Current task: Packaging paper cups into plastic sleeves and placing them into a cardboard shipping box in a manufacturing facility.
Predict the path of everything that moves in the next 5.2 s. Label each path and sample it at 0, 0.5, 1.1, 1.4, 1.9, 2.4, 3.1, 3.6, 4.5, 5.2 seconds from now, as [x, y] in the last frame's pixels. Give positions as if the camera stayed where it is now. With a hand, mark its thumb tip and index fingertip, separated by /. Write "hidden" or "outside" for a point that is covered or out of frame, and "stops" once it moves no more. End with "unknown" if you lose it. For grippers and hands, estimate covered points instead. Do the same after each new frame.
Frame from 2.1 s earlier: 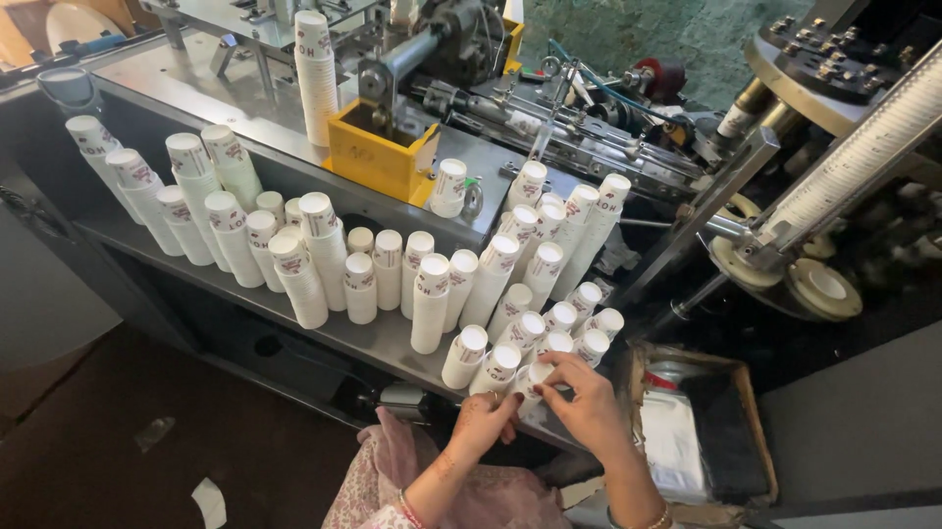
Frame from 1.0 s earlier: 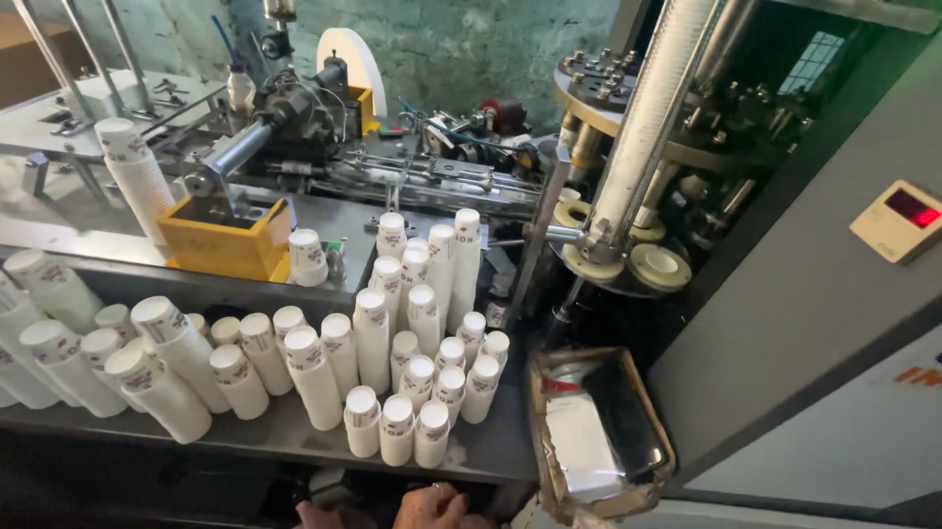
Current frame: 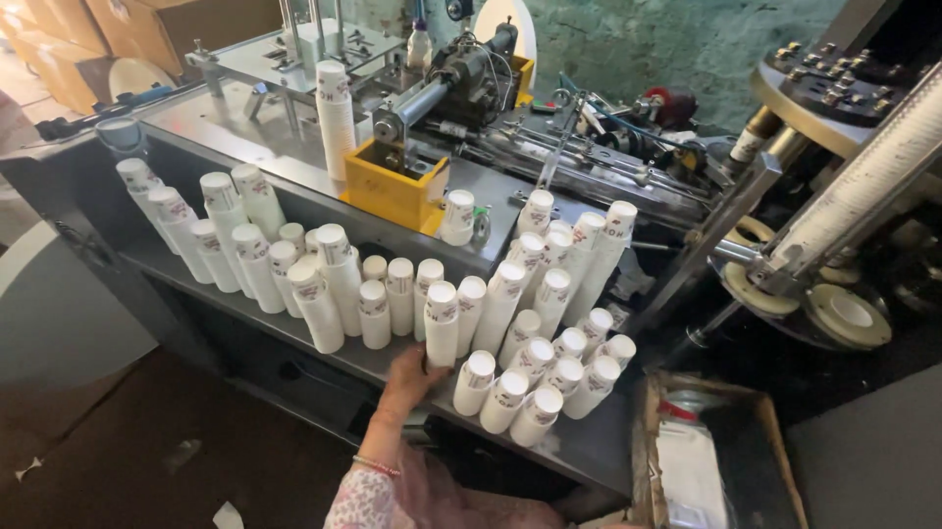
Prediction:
white paper cup stack: [440, 325] [565, 455] [571, 426] [570, 428] [583, 432] [651, 472] [588, 474] [595, 474] [627, 474] [660, 515]
short white paper cup stack: [374, 314] [374, 314] [374, 314] [374, 314] [374, 314] [374, 314] [380, 317] [507, 461] [564, 447] [617, 428]
left hand: [449, 367]/[432, 346] [545, 488]/[528, 458] [555, 460]/[549, 464] [562, 454]/[561, 471] [583, 459]/[584, 485] [609, 469]/[598, 469] [413, 336]/[394, 332] [509, 497]/[497, 455] [557, 475]/[537, 481] [598, 471]/[598, 474]

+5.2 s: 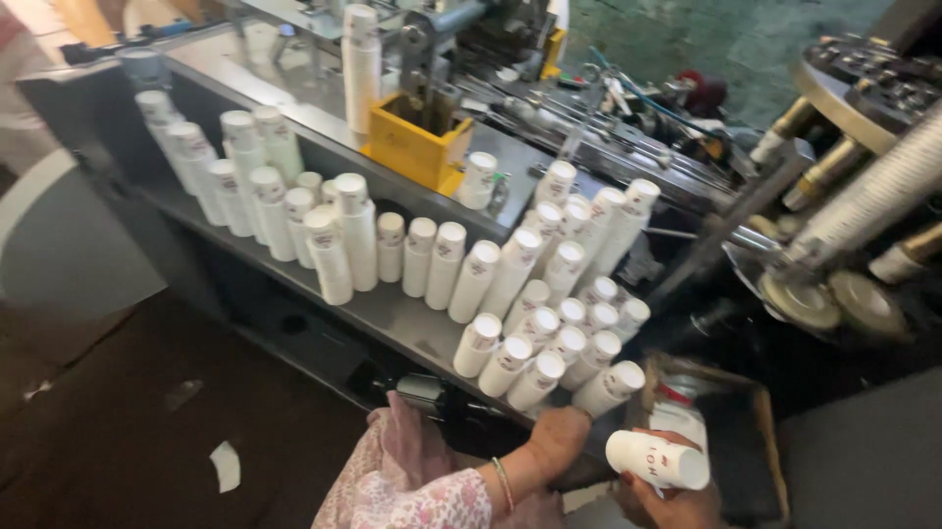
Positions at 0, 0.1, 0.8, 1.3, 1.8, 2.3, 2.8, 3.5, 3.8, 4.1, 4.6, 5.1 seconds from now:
white paper cup stack: [655, 458] [618, 442] [530, 395] [530, 395] [530, 395] hidden hidden hidden hidden hidden hidden hidden
tall white paper cup stack: [330, 257] [330, 257] [306, 248] [517, 420] [602, 384] [577, 378] [579, 376] [599, 418] [573, 394] [560, 391] [567, 392] [630, 397]
left hand: [573, 427]/[573, 430] [560, 434]/[557, 437] [344, 289]/[322, 274] [498, 435]/[473, 408] [522, 424]/[523, 417] [544, 410]/[540, 426] [551, 413]/[551, 432] [554, 431]/[544, 430] [534, 428]/[530, 432] [541, 411]/[537, 426] [549, 408]/[547, 430] [610, 435]/[599, 430]
right hand: [623, 475]/[640, 435] [598, 456]/[618, 420] [580, 446]/[587, 419] [511, 446]/[523, 406] [578, 409]/[597, 373] [565, 416]/[573, 374] [563, 411]/[570, 381] [571, 444]/[589, 420] [549, 429]/[568, 406] [558, 430]/[572, 402] [566, 404]/[575, 374] [660, 417]/[678, 386]

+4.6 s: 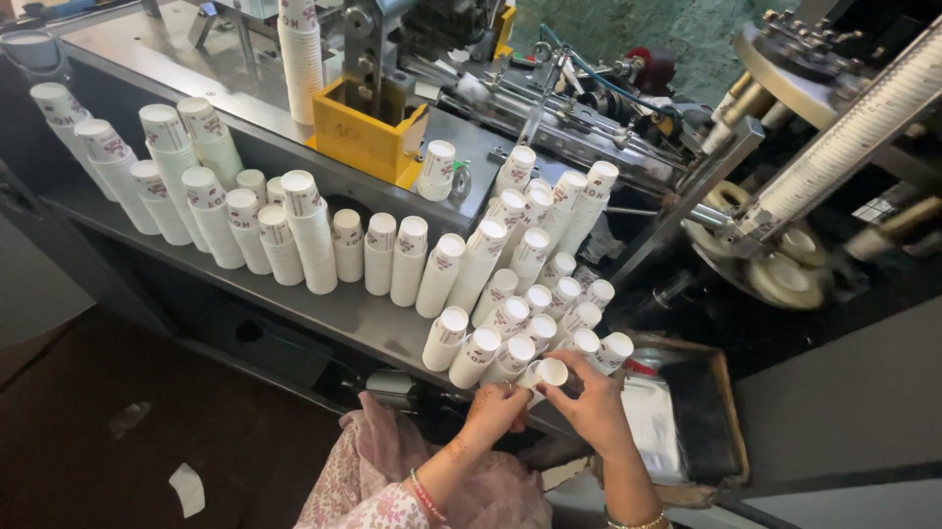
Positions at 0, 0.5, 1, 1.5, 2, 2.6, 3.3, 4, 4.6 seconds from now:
tall white paper cup stack: [540, 381] [606, 377] [608, 365] [608, 365] [608, 365] [608, 365] hidden hidden hidden
long white paper cup stack: [846, 129] [846, 129] [846, 129] outside hidden [561, 396] [591, 368] [552, 345] [549, 333]
left hand: [527, 389]/[527, 410] [589, 410]/[578, 406] [487, 435]/[485, 440] unknown
right hand: [543, 385]/[552, 355] [635, 392]/[652, 360] [513, 384]/[526, 359] [900, 38]/outside outside [651, 401]/[650, 384] [531, 389]/[545, 352] [534, 387]/[542, 363] [534, 371]/[542, 352]

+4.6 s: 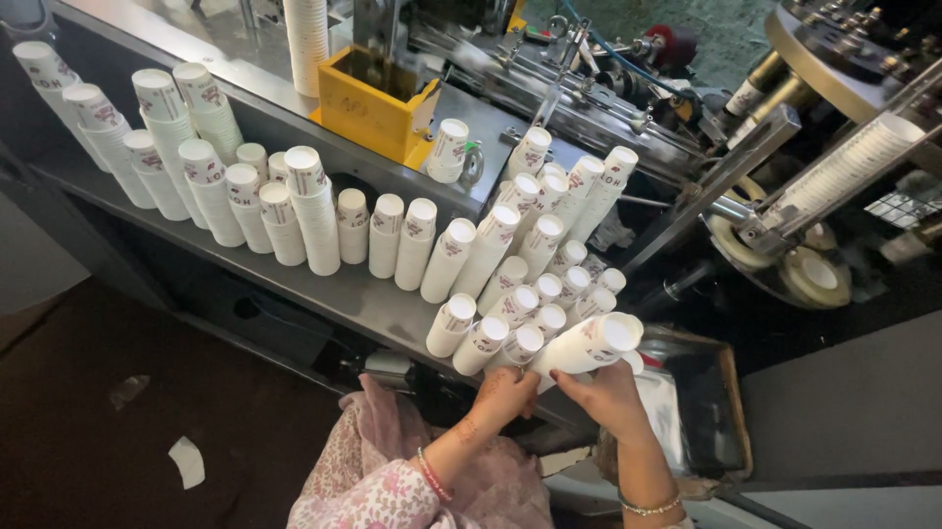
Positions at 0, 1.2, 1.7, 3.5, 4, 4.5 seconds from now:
long white paper cup stack: [586, 348] [541, 360] [560, 366] hidden hidden hidden
left hand: [536, 375]/[534, 400] [503, 393]/[504, 390] [537, 380]/[531, 395] unknown
right hand: [560, 377]/[567, 356] [516, 390]/[537, 370] [563, 383]/[584, 360] outside outside outside

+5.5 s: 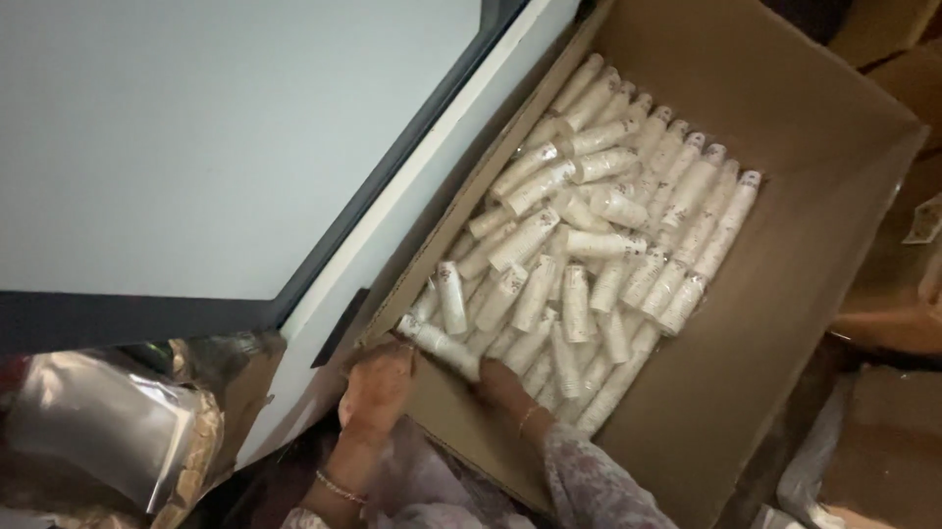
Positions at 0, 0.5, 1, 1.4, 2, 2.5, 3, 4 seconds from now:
plastic-sleeved cup stack: hidden [546, 339] [549, 424] [555, 405] stops
plastic-sleeved cup stack: [614, 334] [614, 334] [614, 334] [614, 334] [614, 334] [732, 341] [783, 287] [723, 301]
right hand: [477, 383]/[484, 371] [524, 351]/[542, 347] [533, 368]/[555, 359] [567, 400]/[584, 380] [577, 390]/[586, 380] [591, 356]/[610, 357] [612, 310]/[625, 314] [626, 315]/[621, 319]

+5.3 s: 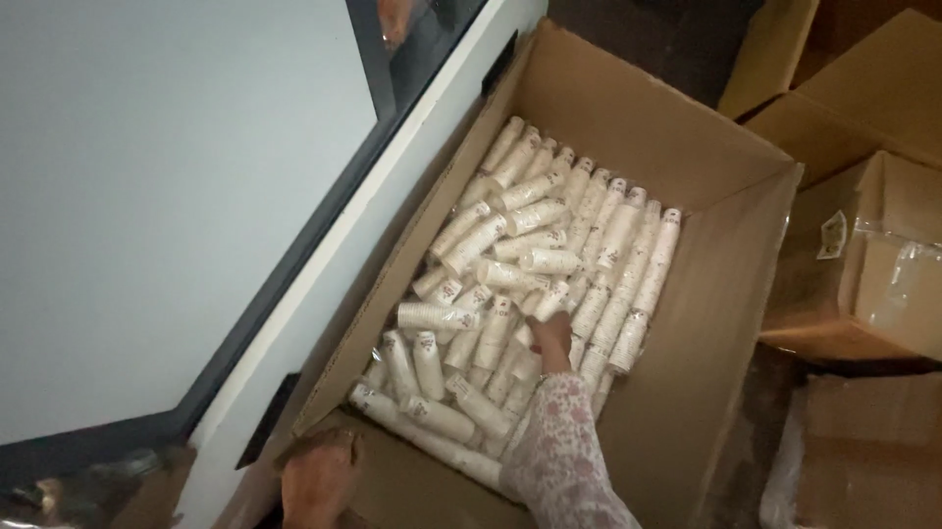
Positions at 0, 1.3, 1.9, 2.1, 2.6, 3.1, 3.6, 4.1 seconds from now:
plastic-sleeved cup stack: [480, 407] [480, 407] [487, 399] [587, 395] [607, 387] stops
right hand: [522, 314]/[551, 318] [482, 344]/[498, 356] [490, 419]/[509, 388] [569, 391]/[584, 390] [551, 360]/[556, 361] [480, 431]/[454, 409] [418, 431]/[440, 401] [513, 380]/[532, 388]

